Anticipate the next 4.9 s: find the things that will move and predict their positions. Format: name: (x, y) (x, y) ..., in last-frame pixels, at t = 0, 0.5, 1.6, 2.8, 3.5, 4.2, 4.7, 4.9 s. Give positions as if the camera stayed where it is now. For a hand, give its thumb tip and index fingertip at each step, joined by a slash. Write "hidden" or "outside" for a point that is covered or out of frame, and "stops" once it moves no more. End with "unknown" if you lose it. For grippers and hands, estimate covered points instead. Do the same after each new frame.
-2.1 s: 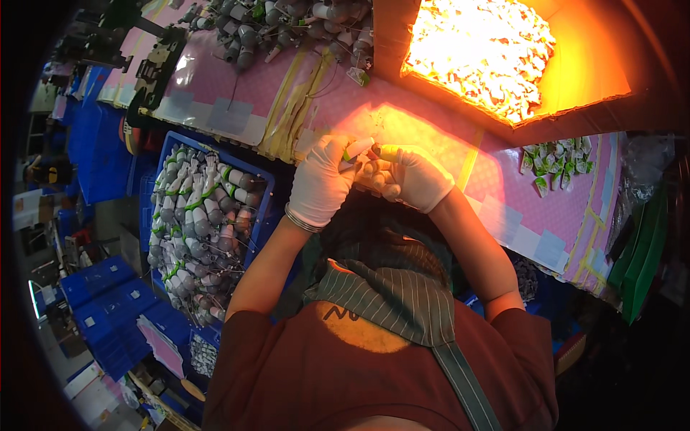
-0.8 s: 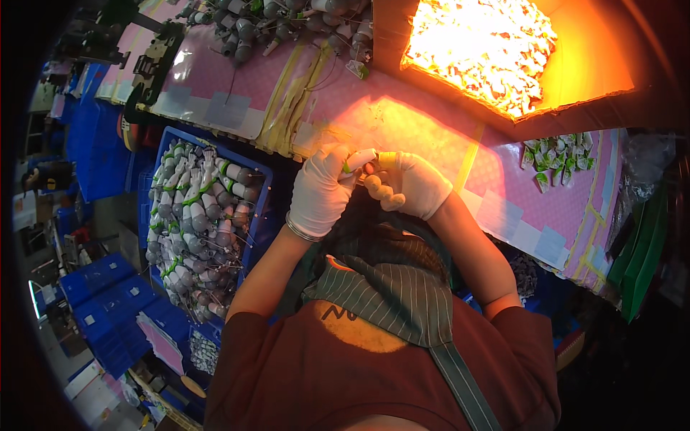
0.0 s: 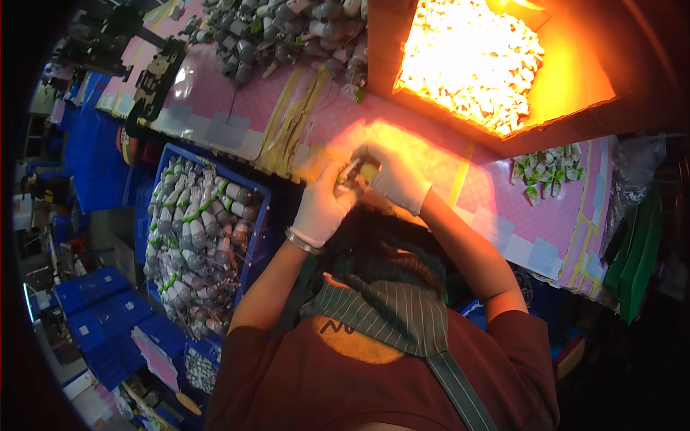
gray, white and green toy arm with cord: (346, 178) (348, 172) (361, 178) (370, 176) (367, 186) (349, 203) (323, 237) (328, 230)
white toy hand piece: hidden hidden (389, 157) (395, 139) (396, 150) (383, 193) (359, 200) (354, 183)
small green and white arm cover: hidden hidden hidden hidden (377, 180) (356, 199) (337, 225) (336, 213)
left hand: (361, 188)/(352, 170) (364, 176)/(361, 165) (376, 189)/(373, 170) (389, 182)/(383, 175) (375, 191)/(374, 164) (362, 204)/(357, 188) (348, 203)/(356, 220) (347, 195)/(356, 207)
right hand: (361, 179)/(359, 163) (428, 42)/(429, 41) (385, 166)/(384, 155) (506, 174)/(515, 170) (382, 183)/(384, 152) (395, 156)/(378, 205) (368, 199)/(363, 192) (363, 192)/(353, 181)

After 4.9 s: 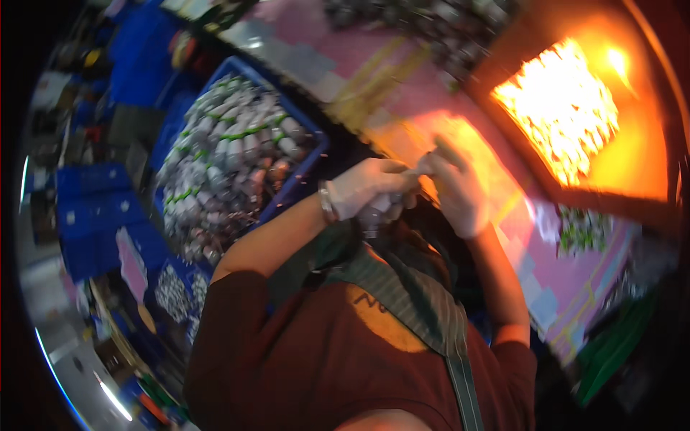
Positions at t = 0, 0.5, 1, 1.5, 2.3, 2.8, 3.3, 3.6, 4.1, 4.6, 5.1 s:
gray, white and green toy arm with cord: (382, 200) (220, 128) hidden hidden hidden hidden hidden hidden hidden hidden hidden
gray, white and green toy arm with cord: hidden hidden hidden (347, 74) (405, 175) (418, 162) (412, 153) (413, 155) (413, 158) (418, 159) (424, 153)
white toy hand piece: (425, 166) (235, 103) hidden hidden hidden hidden hidden hidden hidden hidden hidden
small green and white arm cover: (397, 187) (226, 119) hidden hidden hidden hidden hidden hidden hidden hidden hidden
left hand: (418, 175)/(416, 189) (228, 128)/(219, 115) (346, 22)/(346, 13) (349, 57)/(352, 60) (423, 157)/(420, 162) (429, 172)/(424, 143) (425, 163)/(425, 139) (420, 165)/(425, 145) (425, 172)/(423, 151) (426, 174)/(429, 150) (437, 165)/(436, 150)
right hand: (428, 178)/(424, 163) (446, 166)/(449, 148) (442, 170)/(444, 155) (443, 169)/(442, 160) (455, 141)/(444, 156) (447, 151)/(435, 151) (448, 155)/(432, 159) (443, 154)/(425, 161) (438, 157)/(441, 150) (434, 157)/(438, 143) (524, 104)/(519, 98)

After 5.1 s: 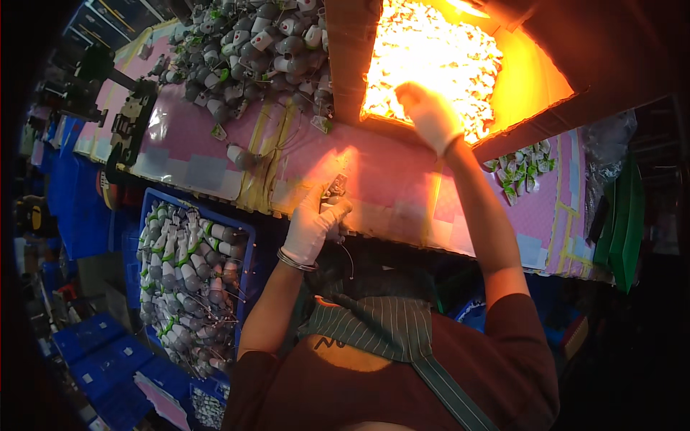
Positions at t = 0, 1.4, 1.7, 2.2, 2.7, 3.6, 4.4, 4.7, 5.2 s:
gray, white and green toy arm with cord: (332, 198) (351, 200) (359, 196) (352, 200) (354, 199) (339, 209) (334, 225) (317, 257) (163, 279)
white toy hand piece: hidden (375, 167) (381, 163) (372, 162) (371, 154) (362, 168) (365, 223) (341, 214) (160, 252)
small green and white arm cover: hidden hidden hidden hidden (377, 194) (345, 204) (345, 223) (327, 242) (162, 273)
left hand: (347, 203)/(342, 189) (365, 206)/(362, 192) (368, 205)/(357, 179) (368, 206)/(360, 197) (372, 202)/(361, 182) (351, 213)/(346, 187) (343, 234)/(342, 218) (329, 227)/(341, 239) (170, 272)/(161, 262)
right hand: (402, 98)/(397, 94) (364, 181)/(367, 167) (373, 177)/(375, 166) (488, 172)/(488, 164) (373, 196)/(375, 189) (347, 198)/(345, 190) (359, 221)/(357, 231) (353, 221)/(345, 216) (352, 195)/(343, 177)

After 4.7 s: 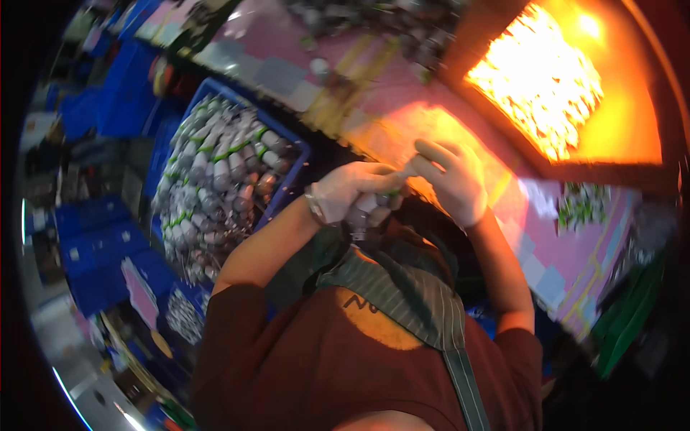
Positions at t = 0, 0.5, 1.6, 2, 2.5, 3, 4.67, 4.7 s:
gray, white and green toy arm with cord: (372, 200) (194, 168) hidden hidden hidden hidden hidden hidden
gray, white and green toy arm with cord: (322, 71) (322, 71) (375, 120) (410, 166) (401, 155) (393, 143) (417, 148) (419, 147)
white toy hand piece: (414, 168) (202, 140) hidden hidden hidden hidden hidden hidden
small green and white arm cover: (388, 190) (195, 162) hidden hidden hidden hidden hidden hidden
left hand: (400, 174)/(403, 193) (205, 163)/(199, 151) (395, 125)/(388, 111) (426, 168)/(422, 160) (408, 172)/(409, 149) (404, 151)/(398, 128) (432, 152)/(426, 144) (432, 149)/(426, 141)
right hand: (421, 180)/(416, 171) (426, 155)/(427, 134) (428, 141)/(413, 135) (454, 138)/(444, 130) (426, 144)/(421, 136) (418, 136)/(415, 136) (537, 90)/(532, 82) (533, 96)/(528, 85)

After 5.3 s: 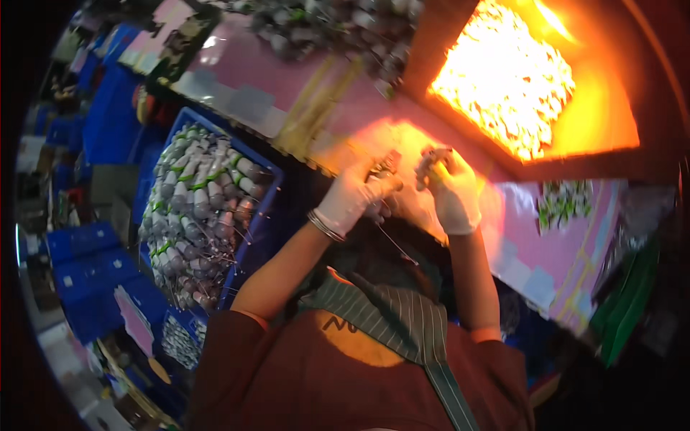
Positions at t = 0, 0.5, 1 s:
gray, white and green toy arm with cord: (377, 179) (394, 189) (390, 188)
left hand: (398, 181)/(394, 169) (411, 198)/(407, 185) (402, 200)/(400, 182)
right hand: (428, 162)/(427, 156) (414, 173)/(416, 161) (461, 191)/(471, 175)

